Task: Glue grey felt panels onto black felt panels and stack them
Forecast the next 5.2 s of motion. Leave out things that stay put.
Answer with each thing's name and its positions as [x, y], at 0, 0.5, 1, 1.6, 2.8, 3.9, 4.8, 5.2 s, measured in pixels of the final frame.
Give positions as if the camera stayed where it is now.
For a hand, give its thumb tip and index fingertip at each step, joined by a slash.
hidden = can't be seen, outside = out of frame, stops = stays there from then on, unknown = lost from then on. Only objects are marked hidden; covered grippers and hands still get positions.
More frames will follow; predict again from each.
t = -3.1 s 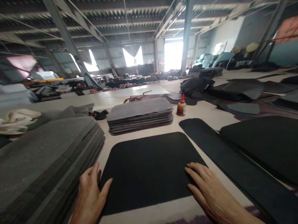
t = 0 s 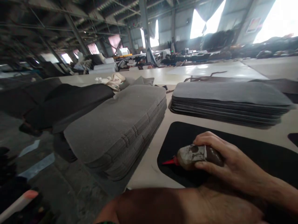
glue bottle with red nozzle: [196, 157] [193, 157] [189, 144] [193, 116] outside [201, 115] [242, 121] outside
left hand: outside/[253, 220] outside/[269, 197] unknown
right hand: [196, 161]/[195, 148] [193, 157]/[191, 150] [189, 144]/[188, 138] [192, 115]/[194, 110] outside [201, 112]/[204, 108] [242, 115]/[245, 114] outside

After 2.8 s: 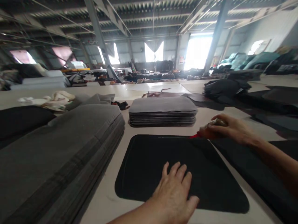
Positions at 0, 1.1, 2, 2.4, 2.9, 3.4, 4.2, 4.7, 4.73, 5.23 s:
glue bottle with red nozzle: [210, 129] [151, 127] [175, 126] [207, 129] [223, 131] [241, 147] [296, 196] [294, 216] [293, 217] [235, 193]
left hand: [206, 201]/[195, 175] [202, 202]/[193, 174] [204, 202]/[193, 176] [204, 201]/[195, 176] [200, 199]/[194, 175] [200, 200]/[194, 175] [197, 196]/[193, 175] [196, 195]/[192, 173] [196, 195]/[192, 172] [148, 218]/[153, 205]
right hand: [208, 125]/[211, 122] [151, 124]/[153, 121] [174, 122]/[176, 120] [205, 124]/[207, 122] [219, 126]/[223, 124] unknown

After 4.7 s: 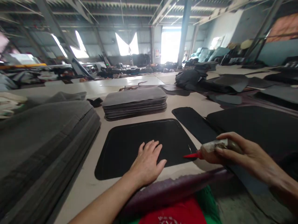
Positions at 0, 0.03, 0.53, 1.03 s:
glue bottle with red nozzle: [214, 150] [214, 150] [184, 147] [145, 150]
left hand: [165, 160]/[163, 146] [165, 160]/[163, 145] [126, 187]/[131, 177] [121, 191]/[127, 181]

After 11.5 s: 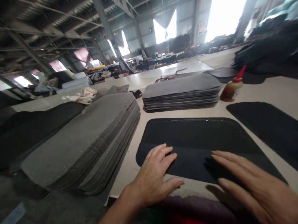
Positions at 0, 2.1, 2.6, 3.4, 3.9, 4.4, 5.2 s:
glue bottle with red nozzle: [231, 89] hidden hidden [159, 153] [149, 155] [146, 153] [150, 150]

